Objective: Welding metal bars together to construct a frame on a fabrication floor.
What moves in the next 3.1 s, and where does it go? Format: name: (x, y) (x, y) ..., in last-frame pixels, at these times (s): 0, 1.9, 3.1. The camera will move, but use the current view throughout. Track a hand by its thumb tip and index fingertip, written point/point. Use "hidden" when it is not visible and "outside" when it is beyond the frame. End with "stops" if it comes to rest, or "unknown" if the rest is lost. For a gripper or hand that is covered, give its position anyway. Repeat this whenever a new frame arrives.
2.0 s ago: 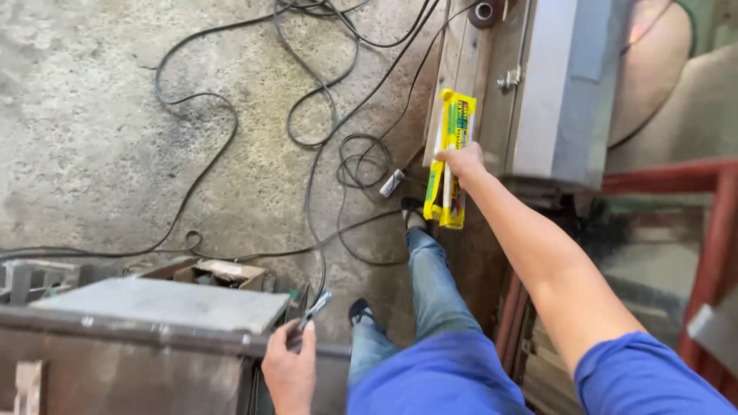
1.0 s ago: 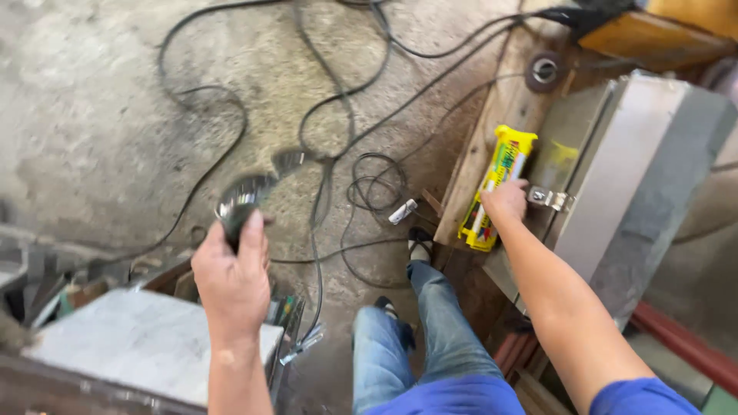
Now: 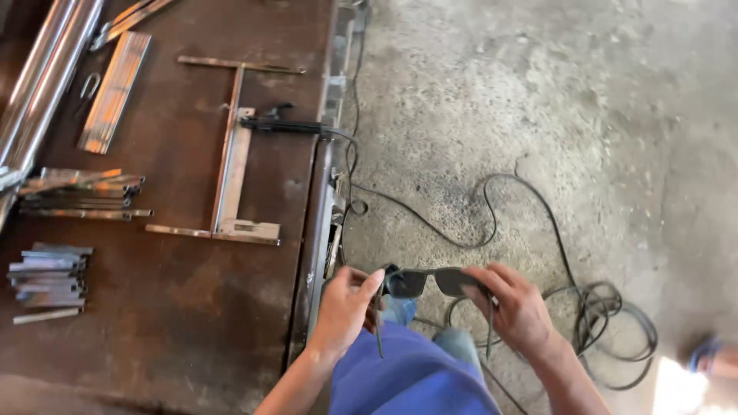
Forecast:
left hand: (379, 276)/(372, 286) outside outside
right hand: (464, 290)/(465, 270) (330, 291)/(340, 286) (477, 398)/(463, 385)

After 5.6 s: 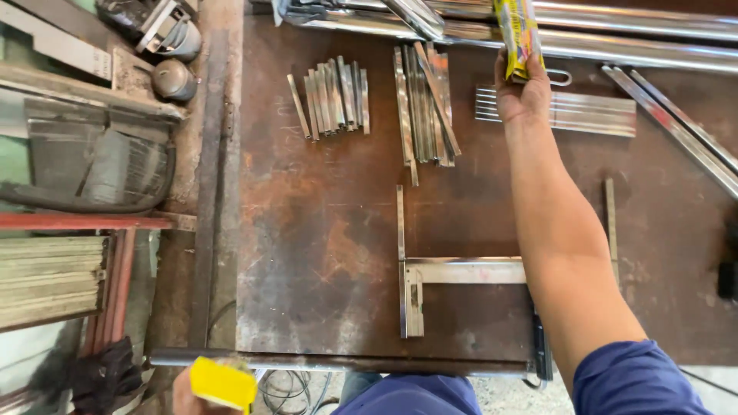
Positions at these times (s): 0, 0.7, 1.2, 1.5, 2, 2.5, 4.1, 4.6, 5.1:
yellow welding rod pack with green label: hidden (326, 204) (265, 274) (245, 307) (324, 304) (357, 338) hidden hidden (229, 279)
blue utility knife: hidden hidden hidden hidden hidden hidden hidden (314, 279) (153, 240)
right hand: (537, 54)/(525, 47) (476, 101)/(467, 94) (365, 288)/(359, 248) (352, 317)/(354, 274) (343, 309)/(355, 267) (351, 328)/(342, 320) unknown

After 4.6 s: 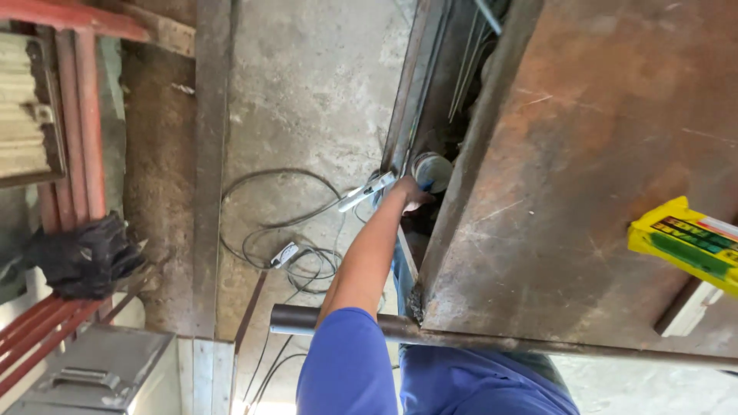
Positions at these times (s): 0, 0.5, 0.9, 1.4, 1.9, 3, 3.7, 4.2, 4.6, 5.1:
blue utility knife: (424, 187) (412, 175) outside outside outside outside outside outside outside outside
left hand: (430, 196)/(412, 193) (387, 202)/(389, 188) outside outside outside outside outside outside outside outside

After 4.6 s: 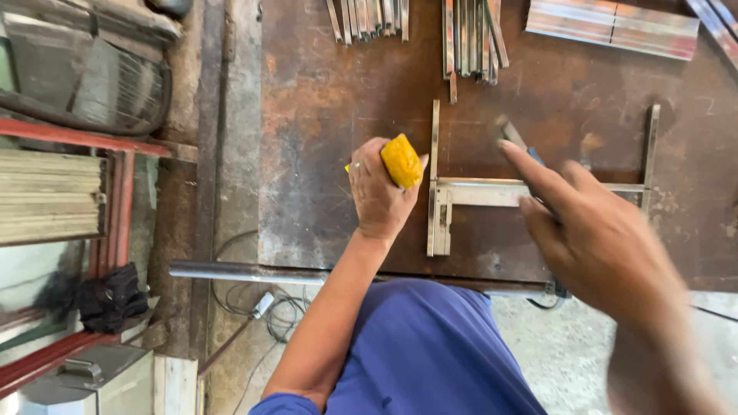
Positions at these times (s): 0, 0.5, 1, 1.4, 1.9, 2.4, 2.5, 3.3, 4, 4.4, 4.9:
yellow welding rod pack with green label: (399, 161) (408, 179) (402, 178) (389, 185) (379, 166) (384, 158) (386, 162) (382, 162) (377, 167) (378, 174) (361, 173)
blue utility knife: (526, 156) (423, 137) (424, 134) (406, 135) (409, 135) (416, 179) (418, 185) (413, 128) (386, 114) (382, 109) (384, 125)
left hand: (424, 160)/(389, 141) (419, 174)/(397, 154) (407, 207)/(419, 165) (390, 207)/(391, 184) (395, 195)/(382, 168) (398, 185)/(391, 163) (401, 187)/(398, 165) (399, 192)/(395, 174) (378, 182)/(363, 135) (370, 159)/(363, 154) (369, 163)/(351, 152)
right hand: (526, 202)/(512, 140) (420, 186)/(430, 176) (433, 173)/(428, 177) (407, 174)/(402, 181) (402, 174)/(395, 134) (430, 223)/(425, 167) (433, 228)/(426, 175) (398, 173)/(419, 172) (392, 170)/(389, 144) (380, 154)/(373, 145) (368, 173)/(364, 141)

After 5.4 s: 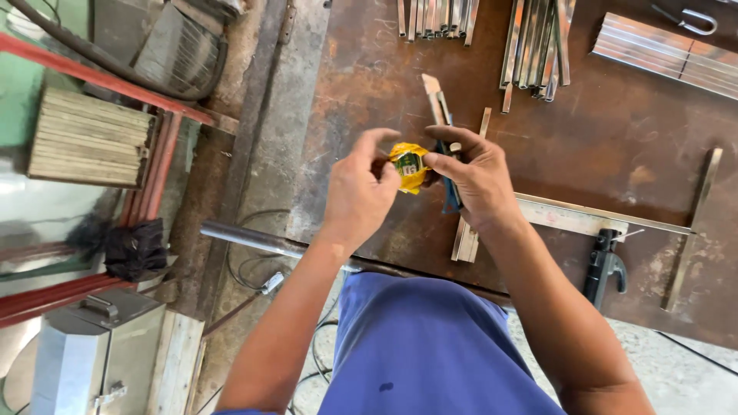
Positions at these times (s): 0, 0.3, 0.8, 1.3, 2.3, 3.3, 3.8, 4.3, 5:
yellow welding rod pack with green label: (408, 167) (418, 158) (408, 161) (421, 173) (419, 179) (411, 182) (423, 176) (443, 159) (439, 176)
blue utility knife: (443, 129) (447, 105) (438, 109) (442, 115) (436, 112) (428, 115) (449, 115) (480, 111) (465, 131)
left hand: (388, 169)/(394, 133) (415, 174)/(416, 170) (421, 173)/(404, 144) (411, 167)/(420, 145) (392, 154)/(390, 153) (391, 151)/(396, 157) (417, 136)/(422, 140) (432, 145)/(430, 140) (429, 154)/(442, 149)
right hand: (426, 161)/(433, 133) (429, 151)/(429, 125) (431, 164)/(420, 137) (431, 152)/(424, 148) (426, 152)/(422, 153) (422, 158)/(418, 157) (444, 156)/(438, 155) (470, 143)/(465, 143) (452, 159)/(450, 156)

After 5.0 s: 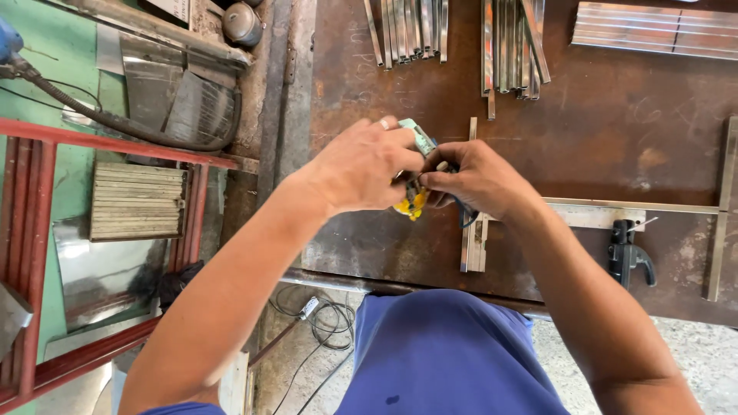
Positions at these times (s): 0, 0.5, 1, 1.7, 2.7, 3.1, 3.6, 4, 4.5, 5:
yellow welding rod pack with green label: (413, 198) (403, 210) (381, 215) (302, 258) (323, 212) (355, 214) (390, 212) (403, 206) (415, 207) (406, 204)
blue utility knife: (431, 152) (417, 151) (428, 159) (292, 220) hidden hidden hidden hidden hidden hidden
left hand: (398, 181)/(410, 173) (391, 226)/(400, 196) (397, 245)/(376, 217) (306, 276)/(303, 268) (340, 242)/(329, 225) (395, 227)/(370, 226) (444, 218)/(422, 219) (440, 209)/(415, 198) (424, 208)/(411, 201) (408, 222)/(396, 225)
right hand: (423, 181)/(423, 177) (416, 192)/(415, 191) (434, 169)/(427, 151) (293, 212)/(296, 211) (260, 180)/(258, 170) (381, 226)/(377, 205) (449, 220)/(465, 225) (442, 236)/(443, 221) (423, 222)/(432, 216) (447, 213)/(436, 196)

